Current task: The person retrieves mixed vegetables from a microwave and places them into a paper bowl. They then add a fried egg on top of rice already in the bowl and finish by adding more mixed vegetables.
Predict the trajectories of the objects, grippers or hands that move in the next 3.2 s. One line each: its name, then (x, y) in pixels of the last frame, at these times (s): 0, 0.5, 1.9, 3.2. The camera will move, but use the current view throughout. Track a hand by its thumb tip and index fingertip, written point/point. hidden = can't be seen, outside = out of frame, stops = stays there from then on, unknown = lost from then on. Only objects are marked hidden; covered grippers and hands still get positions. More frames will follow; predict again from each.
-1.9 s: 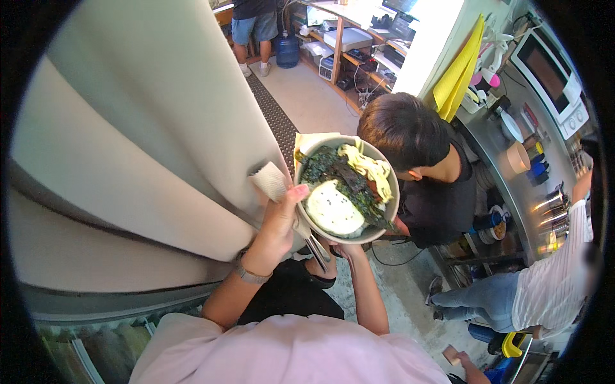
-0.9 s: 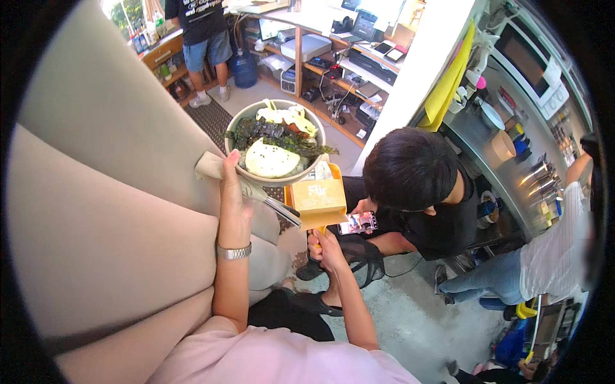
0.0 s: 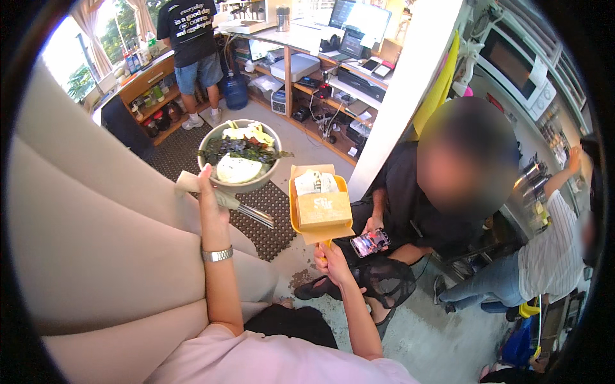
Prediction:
gray bowl of rice with egg and seaweed: (239, 156) (222, 161) (235, 73) (241, 52)
yellow handled dish with boxed sandwich: (320, 203) (327, 175) (288, 53) (272, 36)
napkin-wrapped cutlery: (226, 200) (213, 201) (227, 89) (236, 57)
left hand: (205, 167)/(214, 163) (190, 171)/(200, 167) (219, 75)/(223, 81) (230, 48)/(230, 55)
right hand: (321, 242)/(320, 249) (327, 214)/(328, 222) (296, 74)/(293, 78) (273, 52)/(272, 54)

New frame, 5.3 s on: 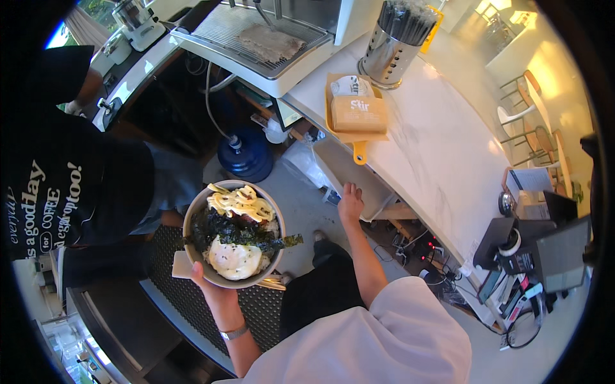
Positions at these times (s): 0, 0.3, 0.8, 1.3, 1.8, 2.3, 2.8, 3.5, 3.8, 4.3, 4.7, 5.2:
gray bowl of rice with egg and seaweed: (234, 233) (220, 260) (211, 282) (222, 283) (238, 272) (364, 190) (449, 172) (458, 153) (462, 142) (469, 136) stops
yellow handled dish with boxed sandwich: (357, 108) (357, 108) (357, 108) (357, 108) (357, 108) (357, 108) (357, 108) (357, 108) (357, 108) (357, 108) (352, 113) (355, 125)
napkin-wrapped cutlery: (226, 275) (218, 286) (214, 300) (217, 299) (224, 293) (316, 216) (400, 175) (418, 153) (428, 145) (399, 158) (315, 204) (305, 185)
white serving tray: (351, 178) (354, 174) (353, 248) (498, 252) (470, 169) (437, 167) stops
left hand: (191, 263)/(197, 236) (183, 279)/(191, 252) (176, 297)/(186, 267) (187, 295)/(197, 271) (192, 286)/(202, 255) (317, 187)/(320, 169) (422, 154)/(421, 155) (437, 133)/(429, 139) (441, 126)/(438, 132) (426, 160)/(416, 164) (356, 212)/(335, 214) (348, 196)/(328, 195)
right hand: (345, 195)/(347, 186) (340, 197)/(346, 188) (381, 269)/(394, 243) (500, 334)/(529, 328) (471, 208)/(477, 199) (422, 221)/(426, 212) (465, 190)/(449, 180) (469, 170)/(461, 163) (471, 164)/(464, 155) (438, 184)/(431, 184) (344, 159)/(336, 160) (354, 161)/(351, 175)

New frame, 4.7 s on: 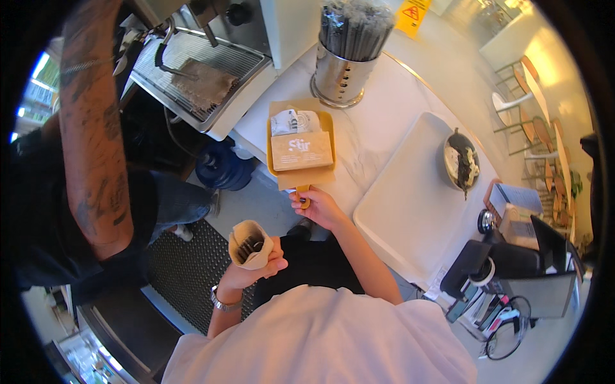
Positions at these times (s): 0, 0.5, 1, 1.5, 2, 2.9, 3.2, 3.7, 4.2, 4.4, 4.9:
yellow handled dish with boxed sandwich: (301, 144) (303, 157) (377, 208) (405, 212) (426, 209) stops
napkin-wrapped cutlery: (252, 250) (239, 232) (254, 243) (317, 230) (436, 224) (469, 192) (459, 186) (462, 189) (456, 202) (456, 202) hidden
left hand: (287, 264)/(265, 265) (279, 249)/(258, 247) (301, 278)/(276, 262) (354, 263)/(332, 246) (458, 243)/(450, 243) (477, 200)/(466, 190) (462, 187)/(450, 178) (471, 214)/(463, 198) (436, 130)/(429, 129) (434, 136)/(429, 138) (421, 137)/(417, 138)
right hand: (301, 189)/(292, 188) (312, 191)/(309, 206) (391, 245)/(392, 257) (426, 242)/(425, 249) (434, 270)/(424, 262) (470, 213)/(468, 213) (459, 199)/(458, 195) (455, 198)/(458, 196) (471, 162)/(460, 157) (471, 164)/(461, 158) (477, 177)/(465, 169)

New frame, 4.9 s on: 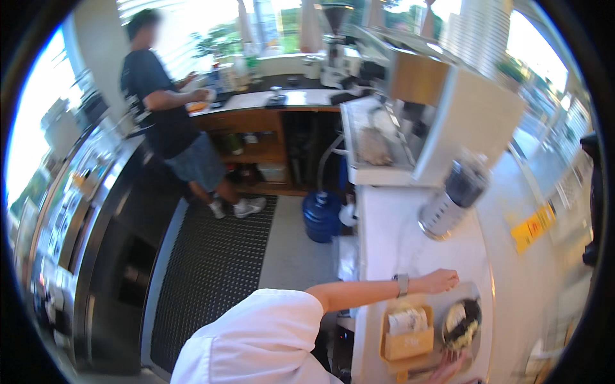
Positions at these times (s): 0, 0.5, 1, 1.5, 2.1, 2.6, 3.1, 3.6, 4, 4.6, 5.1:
left hand: (451, 286)/(448, 287) (235, 322)/(233, 324) (218, 336)/(219, 339) (175, 319)/(177, 318) outside outside outside outside unknown
right hand: (468, 352)/(464, 344) (358, 300)/(365, 287) (332, 318)/(314, 312) (252, 274)/(255, 278) (140, 363)/(141, 363) outside unknown

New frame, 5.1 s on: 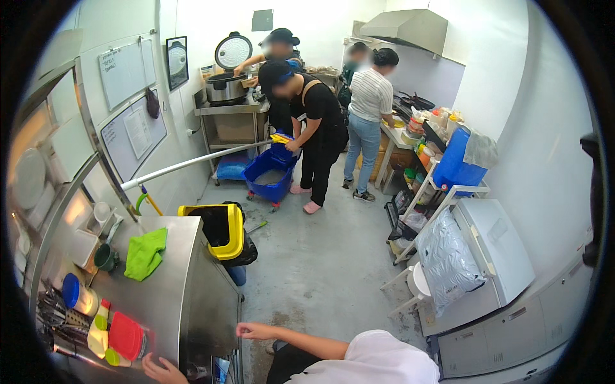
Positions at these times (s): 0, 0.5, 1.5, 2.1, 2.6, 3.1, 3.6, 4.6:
red-lidded food container: (128, 336) (124, 335) (146, 338) (150, 339) (159, 340) outside hidden hidden
left hand: (157, 360)/(147, 356) (154, 353)/(137, 345) (149, 343)/(135, 332) (151, 337)/(132, 337) (150, 354)/(149, 358) outside unknown
right hand: (240, 337)/(238, 336) (161, 347)/(143, 335) (153, 347)/(140, 332) (147, 336)/(134, 321) (158, 324)/(150, 310) (137, 380)/(134, 377) unknown

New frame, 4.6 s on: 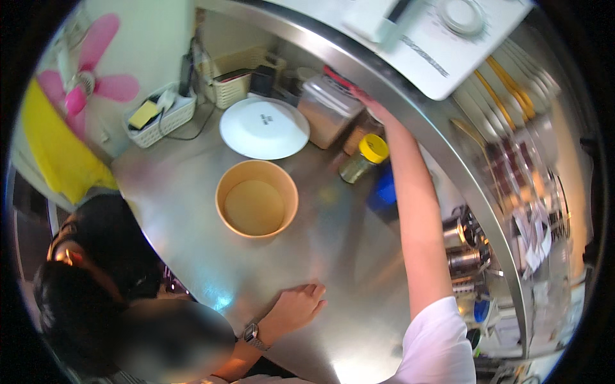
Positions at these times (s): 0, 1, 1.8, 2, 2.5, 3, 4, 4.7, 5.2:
green-lidded shaker of pale seasoning: (425, 357) (425, 357) (399, 340) (383, 311) (381, 301) (385, 315) (414, 323) stops
green-lidded shaker of dark seasoning: (446, 345) (446, 345) (414, 338) (388, 333) (382, 349) (425, 362) (442, 358) stops
brown paper bowl: (257, 199) (257, 199) (257, 199) (257, 199) (257, 199) (257, 199) (259, 200) (393, 288) (394, 287)
left hand: (322, 303)/(318, 292) (365, 344)/(371, 332) (381, 340)/(389, 325) (366, 308)/(377, 288) (367, 298)/(377, 276) (366, 316)/(375, 298) (268, 233)/(270, 217) (364, 300)/(373, 295) (372, 296)/(379, 291)
right hand: (362, 82)/(371, 74) (443, 357)/(456, 348) (405, 344)/(420, 344) (372, 345)/(395, 337) (368, 355)/(389, 346) (412, 358)/(422, 360) (368, 359)/(387, 347) (350, 365)/(367, 353) (344, 363)/(355, 353)

